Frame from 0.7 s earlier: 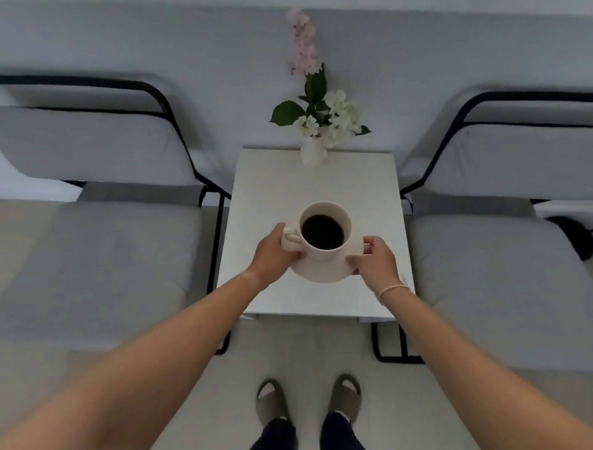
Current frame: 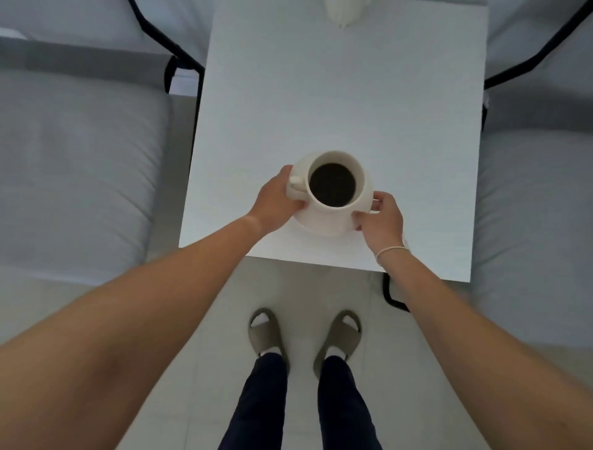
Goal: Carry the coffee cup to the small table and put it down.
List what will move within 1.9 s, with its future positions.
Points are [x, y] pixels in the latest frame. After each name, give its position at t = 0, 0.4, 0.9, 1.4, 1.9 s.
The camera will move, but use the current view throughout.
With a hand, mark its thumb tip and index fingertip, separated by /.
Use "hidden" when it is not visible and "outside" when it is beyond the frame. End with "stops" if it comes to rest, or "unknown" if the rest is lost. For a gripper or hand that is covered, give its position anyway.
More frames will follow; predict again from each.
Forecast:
left hand: [307, 201]/[304, 176] [311, 202]/[309, 179] [315, 199]/[308, 176] [321, 199]/[312, 177] [317, 205]/[306, 178]
right hand: [354, 215]/[365, 196] [355, 215]/[364, 198] [358, 213]/[368, 198] [360, 213]/[371, 200] [373, 209]/[388, 192]

